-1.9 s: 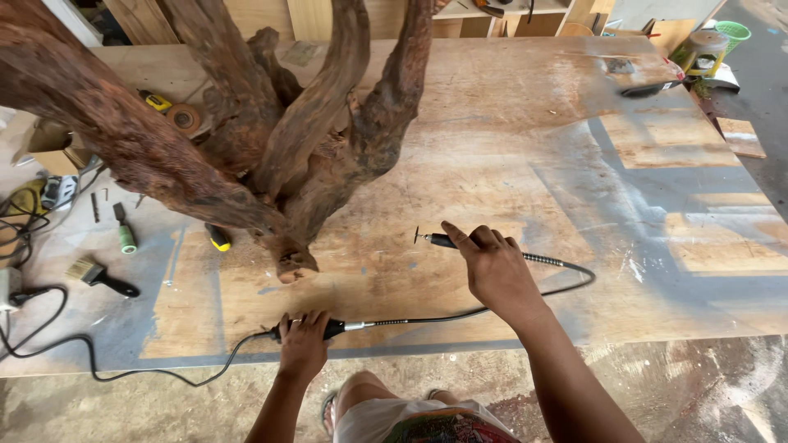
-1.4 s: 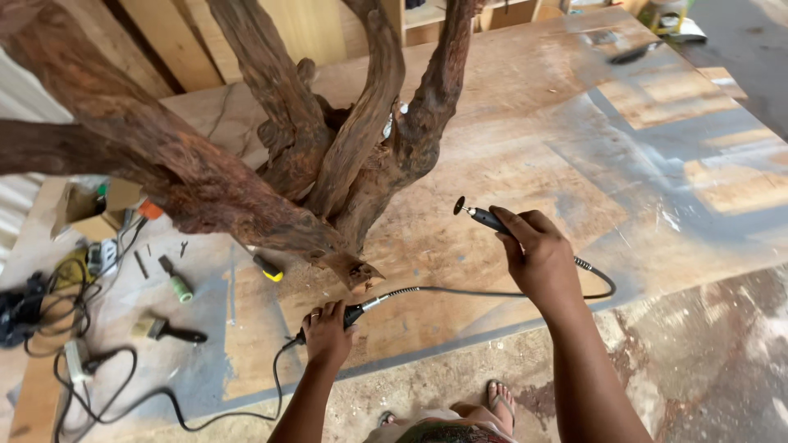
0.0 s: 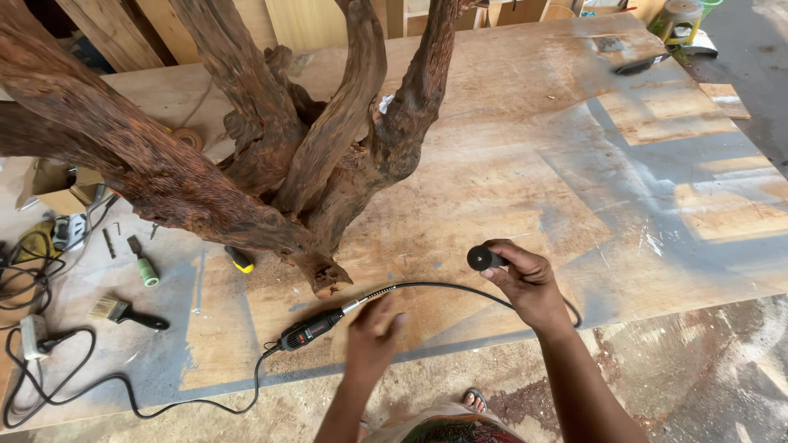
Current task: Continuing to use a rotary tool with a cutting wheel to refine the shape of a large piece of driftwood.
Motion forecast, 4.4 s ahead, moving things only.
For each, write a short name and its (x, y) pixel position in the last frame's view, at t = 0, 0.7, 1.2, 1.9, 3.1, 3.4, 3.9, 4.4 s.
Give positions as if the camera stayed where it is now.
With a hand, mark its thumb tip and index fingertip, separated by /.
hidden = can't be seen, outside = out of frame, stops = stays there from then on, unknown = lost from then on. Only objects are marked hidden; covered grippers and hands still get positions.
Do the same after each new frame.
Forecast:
black rotary tool motor body: (310, 330) (310, 330) (310, 330) (309, 348) (57, 308) (77, 282) (81, 300) (70, 291)
flex-shaft handpiece with cutting wheel: (489, 258) (444, 276) (342, 300) (214, 417) outside outside outside (12, 305)
left hand: (403, 315)/(391, 293) (447, 283)/(441, 262) (319, 307)/(323, 317) (195, 423)/(211, 399) outside outside outside (7, 308)/(30, 295)
right hand: (483, 273)/(483, 256) (446, 281)/(437, 263) (391, 292)/(378, 288) (316, 349)/(303, 347) (37, 320)/(54, 279) (59, 280)/(99, 263) (93, 282)/(126, 272) (145, 238)/(145, 242)

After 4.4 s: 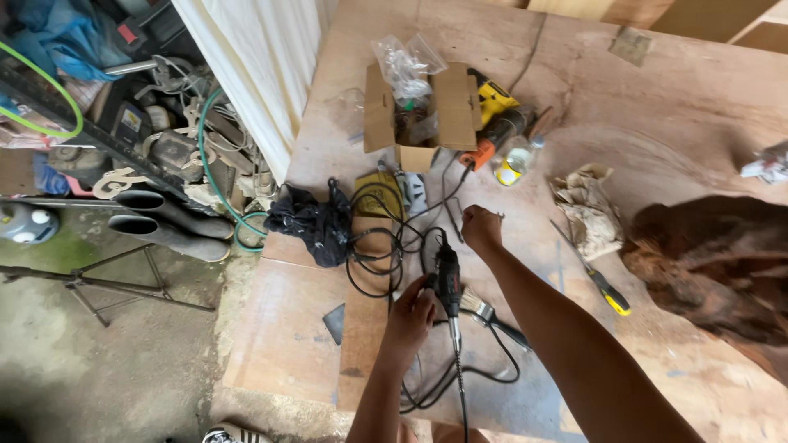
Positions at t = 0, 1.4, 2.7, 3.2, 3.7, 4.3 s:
flex-shaft handpiece with cutting wheel: (427, 288) (413, 309) (443, 319) (433, 287) (428, 279) (418, 313)
small metal wrench: (499, 222) (499, 222) (499, 222) hidden hidden (467, 255)
small metal hex key: hidden (448, 318) (435, 326) (417, 291) (413, 281) (400, 314)
left hand: (430, 293)/(441, 280) (416, 319)/(413, 281) (444, 330)/(451, 308) (435, 284)/(443, 279) (431, 274)/(443, 278) (422, 310)/(439, 316)
right hand: (471, 218)/(462, 219) (460, 320)/(452, 311) (495, 266)/(491, 261) (502, 223)/(500, 223) (502, 222)/(494, 220) (475, 255)/(466, 256)

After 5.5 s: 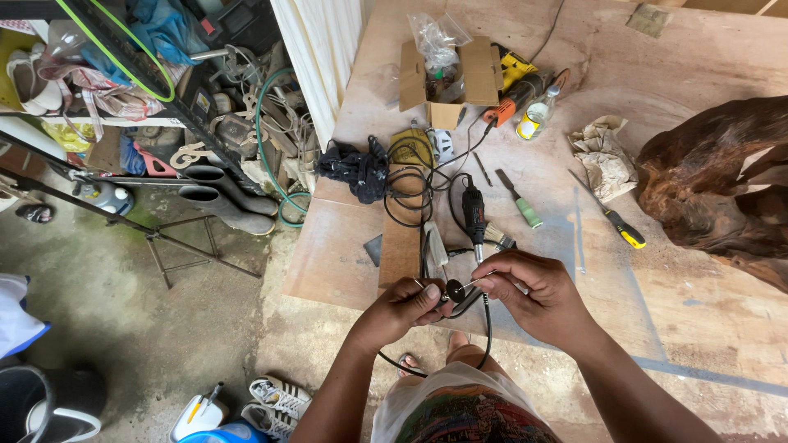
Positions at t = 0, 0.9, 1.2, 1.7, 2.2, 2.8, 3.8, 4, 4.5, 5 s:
flex-shaft handpiece with cutting wheel: (442, 294) (434, 305) (432, 306) (438, 313) (439, 311) (419, 294) (419, 299) (419, 299) (419, 299) (421, 306)
small metal wrench: (474, 282) (453, 301) (450, 303) (453, 309) (454, 307) (451, 283) (439, 286) (438, 286) (433, 290) hidden
small metal hex key: (420, 284) (411, 292) (408, 290) (417, 297) (421, 301) (395, 285) (398, 285) stops
left hand: (438, 282)/(447, 316) (432, 293)/(427, 325) (430, 291)/(418, 324) (435, 304)/(421, 324) (442, 308)/(428, 312) (416, 287)/(416, 314) (418, 285)/(420, 320) (419, 285)/(420, 320) (419, 286)/(420, 320) (425, 290)/(417, 328)
right hand: (486, 278)/(477, 276) (473, 295)/(468, 310) (473, 303)/(472, 317) (469, 309)/(466, 325) (463, 307)/(459, 324) (471, 287)/(464, 297) (457, 283)/(437, 290) (456, 282)/(437, 289) (456, 283)/(435, 289) (454, 297)/(434, 294)

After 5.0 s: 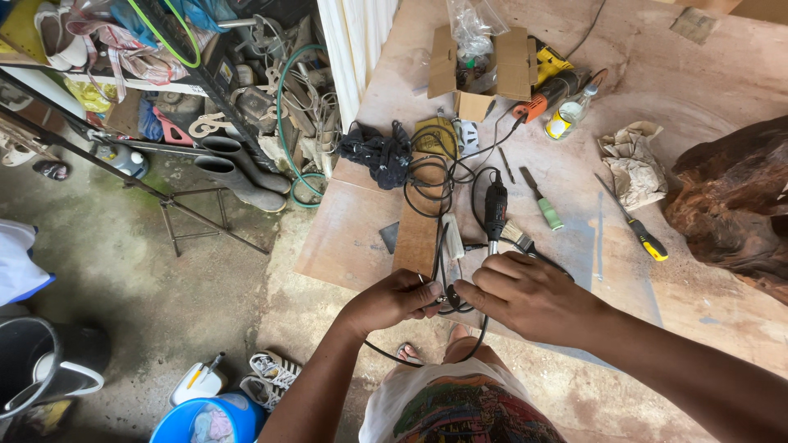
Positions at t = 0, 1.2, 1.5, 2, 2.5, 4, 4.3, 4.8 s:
flex-shaft handpiece with cutting wheel: (440, 297) (441, 291) (442, 289) (445, 286) (444, 279) (431, 277) (433, 280) (439, 285)
small metal hex key: (421, 278) (423, 272) (421, 271) (426, 269) (424, 264) (404, 270) (407, 272) (414, 275)
left hand: (446, 281)/(434, 319) (437, 275)/(428, 305) (438, 274)/(432, 302) (443, 271)/(431, 304) (443, 266)/(425, 295) (426, 266)/(429, 301) (428, 272)/(431, 304) (439, 274)/(435, 307)
right hand: (479, 290)/(458, 286) (481, 290)/(485, 297) (474, 288)/(475, 294) (475, 280)/(472, 289) (470, 272)/(469, 284) (477, 260)/(482, 256) (475, 269)/(462, 260) (472, 273)/(460, 273)

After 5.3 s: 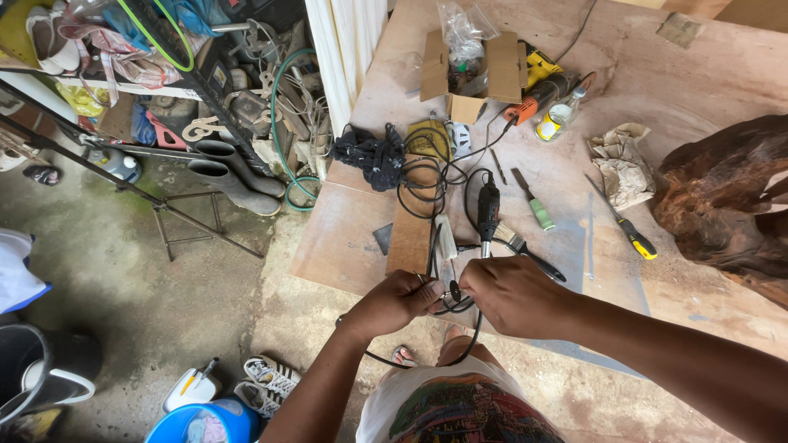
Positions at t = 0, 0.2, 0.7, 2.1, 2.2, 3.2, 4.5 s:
flex-shaft handpiece with cutting wheel: (442, 294) (443, 294) (442, 296) (438, 278) (439, 280) (441, 288) (436, 298)
left hand: (443, 279)/(438, 314) (445, 280)/(433, 314) (442, 283)/(435, 312) (441, 269)/(418, 298) (440, 272)/(417, 301) (441, 275)/(432, 312) (444, 283)/(427, 317)
right hand: (471, 286)/(479, 292) (474, 290)/(479, 298) (472, 296)/(475, 301) (461, 274)/(459, 277) (462, 277)/(460, 279) (470, 276)/(473, 287) (474, 293)/(471, 301)

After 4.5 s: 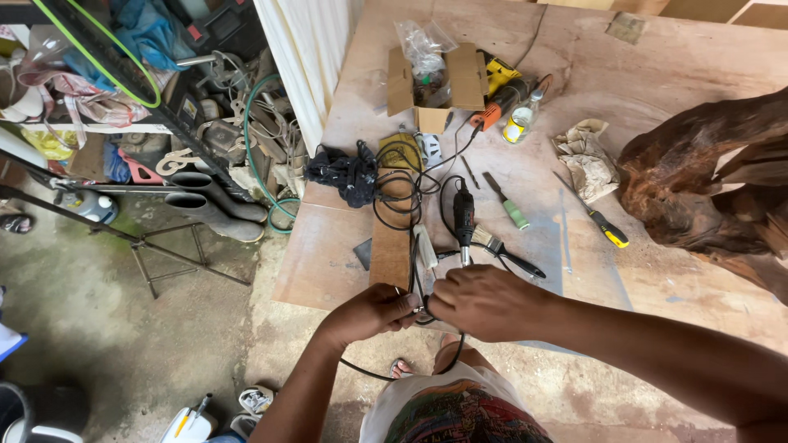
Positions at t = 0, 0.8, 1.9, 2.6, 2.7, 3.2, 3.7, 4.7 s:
flex-shaft handpiece with cutting wheel: (415, 309) (406, 297) (409, 285) (418, 271) (418, 274) (408, 272) (394, 260) (406, 252)
small metal wrench: hidden hidden (480, 249) (447, 272) (449, 274) (476, 254) (474, 226) (493, 223)
small metal hex key: (398, 290) (389, 282) (389, 291) (398, 276) (398, 279) (389, 281) (377, 271) (392, 257)
left hand: (422, 293)/(409, 329) (410, 284)/(401, 316) (419, 283)/(417, 301) (438, 270)/(439, 272) (437, 275)/(433, 281) (429, 271)/(422, 281) (417, 259)/(403, 270) (415, 255)/(419, 240)
right hand: (452, 300)/(450, 309) (435, 292)/(443, 306) (485, 253)/(482, 249) (457, 270)/(455, 266) (455, 277)/(455, 274) (476, 242)/(470, 243) (485, 218)/(472, 222) (450, 253)/(435, 238)

